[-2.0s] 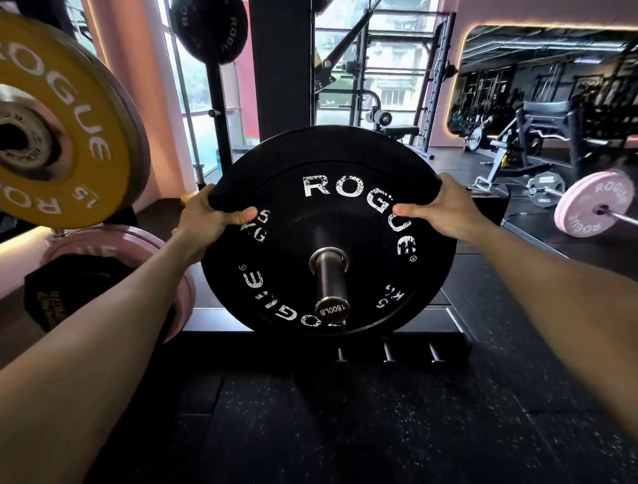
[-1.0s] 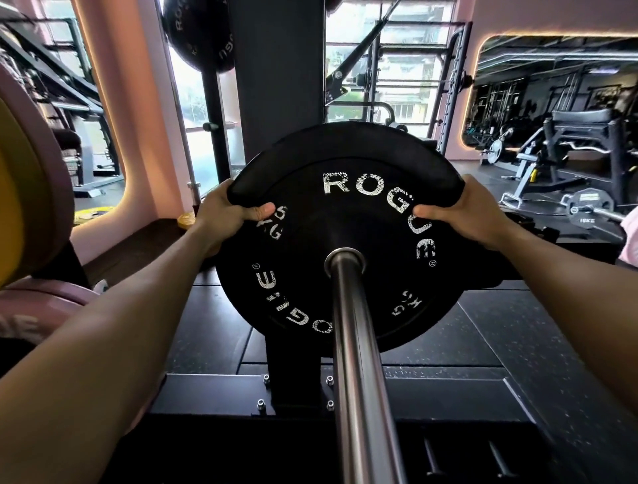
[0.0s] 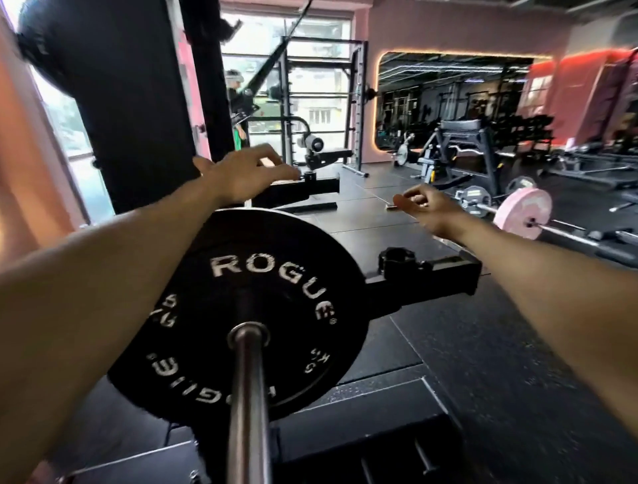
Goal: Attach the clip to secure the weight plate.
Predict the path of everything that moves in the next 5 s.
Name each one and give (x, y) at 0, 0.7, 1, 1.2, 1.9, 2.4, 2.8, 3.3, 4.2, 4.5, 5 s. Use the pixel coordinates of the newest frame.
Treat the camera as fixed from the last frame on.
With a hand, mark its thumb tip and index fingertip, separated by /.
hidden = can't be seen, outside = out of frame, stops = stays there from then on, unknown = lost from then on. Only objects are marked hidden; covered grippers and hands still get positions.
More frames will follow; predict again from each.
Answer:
black barbell collar clip: (397, 261) (414, 263) (424, 269) (422, 279) outside hidden outside outside (255, 347) (253, 350) (250, 354)
left hand: (307, 162)/(289, 175) (401, 273)/(397, 261) (403, 276)/(404, 265) (400, 284)/(400, 272) outside unknown
right hand: (393, 193)/(401, 196) (427, 277)/(427, 271) (439, 279)/(437, 273) (438, 286)/(438, 273) outside/(366, 398) unknown

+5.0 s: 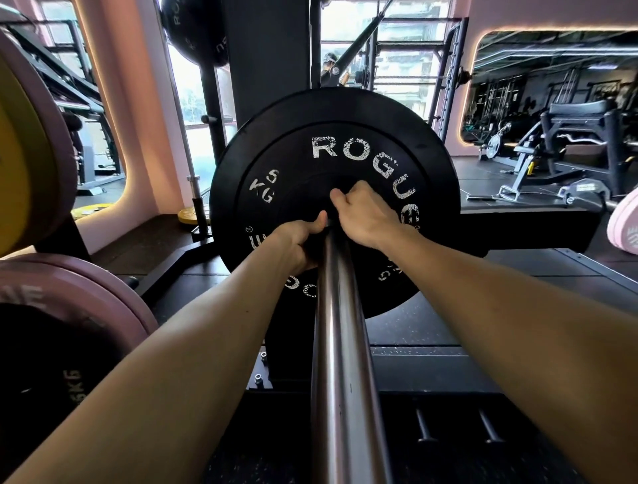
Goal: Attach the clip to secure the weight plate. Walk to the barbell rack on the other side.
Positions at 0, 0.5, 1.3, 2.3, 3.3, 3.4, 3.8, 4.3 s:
left hand: (333, 216)/(336, 230) (329, 194)/(335, 231) (330, 204)/(320, 231) (303, 375)/(287, 419) unknown
right hand: (333, 188)/(341, 208) (361, 214)/(356, 230) (360, 221)/(357, 237) (497, 435)/(506, 461) unknown

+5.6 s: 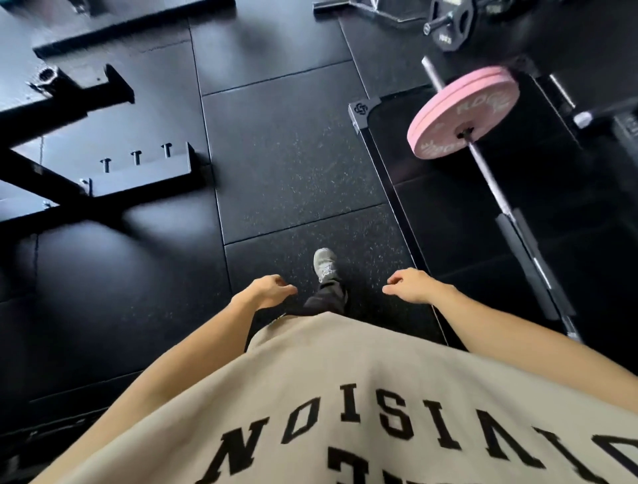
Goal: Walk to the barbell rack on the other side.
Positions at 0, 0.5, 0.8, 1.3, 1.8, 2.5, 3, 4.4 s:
left hand: (296, 289)/(284, 289) (287, 138)/(278, 149) (272, 97)/(265, 110) (232, 5)/(226, 20) outside outside outside outside
right hand: (382, 288)/(386, 284) (352, 134)/(357, 138) (334, 86)/(338, 92) outside outside outside outside outside

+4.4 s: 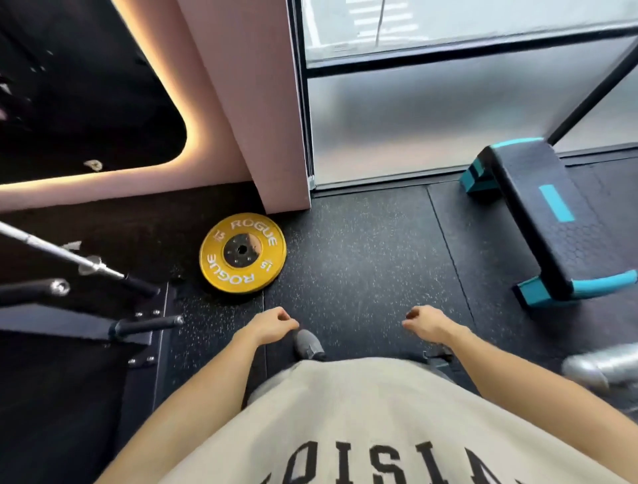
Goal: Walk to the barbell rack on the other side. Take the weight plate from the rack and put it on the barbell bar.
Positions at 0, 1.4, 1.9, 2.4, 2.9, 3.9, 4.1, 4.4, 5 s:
left hand: (298, 322)/(290, 325) (143, 279)/(138, 295) outside unknown
right hand: (403, 324)/(408, 326) (184, 198)/(177, 199) outside outside outside unknown

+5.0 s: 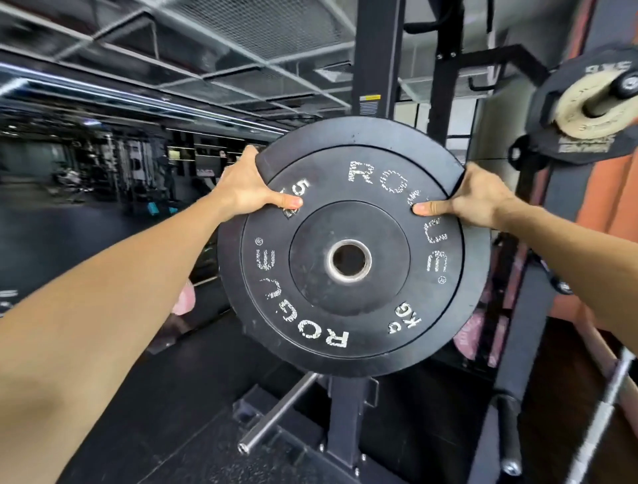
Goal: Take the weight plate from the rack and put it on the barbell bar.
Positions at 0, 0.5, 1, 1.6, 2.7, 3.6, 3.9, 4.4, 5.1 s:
black Rogue 5 kg weight plate: (351, 253) (273, 245) (248, 241) (252, 306) (255, 439) (281, 413) (296, 398) (318, 374) (328, 364)
left hand: (305, 200)/(269, 167) (223, 200)/(199, 174) (199, 200)/(186, 181) (206, 269)/(207, 247) (214, 416)/(217, 385) (238, 401)/(236, 373) (260, 383)/(257, 358) (286, 360)/(280, 340) (297, 350)/(291, 332)
right hand: (412, 211)/(431, 179) (302, 206)/(334, 186) (261, 207)/(300, 190) (244, 287)/(280, 273) (248, 448)/(277, 440) (276, 425)/(304, 412) (295, 405)/(320, 395) (317, 379)/(340, 368) (330, 367)/(351, 359)

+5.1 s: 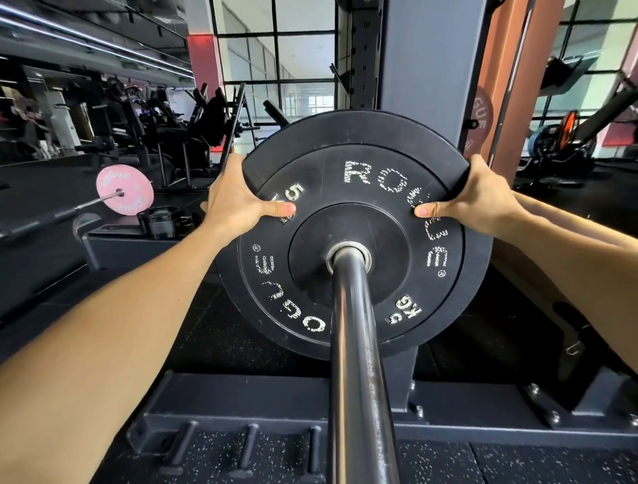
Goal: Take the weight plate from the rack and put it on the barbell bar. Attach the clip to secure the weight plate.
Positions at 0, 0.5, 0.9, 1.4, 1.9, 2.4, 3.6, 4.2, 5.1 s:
black barbell collar clip: (161, 222) (161, 222) (161, 222) (161, 222) (156, 219) (177, 222) (35, 309) hidden outside
left hand: (300, 207)/(258, 170) (243, 218)/(218, 167) (75, 266)/(65, 217) outside (126, 219)/(126, 197) (158, 227)/(157, 219) outside unknown
right hand: (414, 212)/(454, 176) (405, 216)/(460, 141) (277, 277)/(313, 206) (126, 243)/(165, 196) (192, 210)/(198, 195) (201, 234)/(196, 202) (79, 294)/(133, 206) unknown

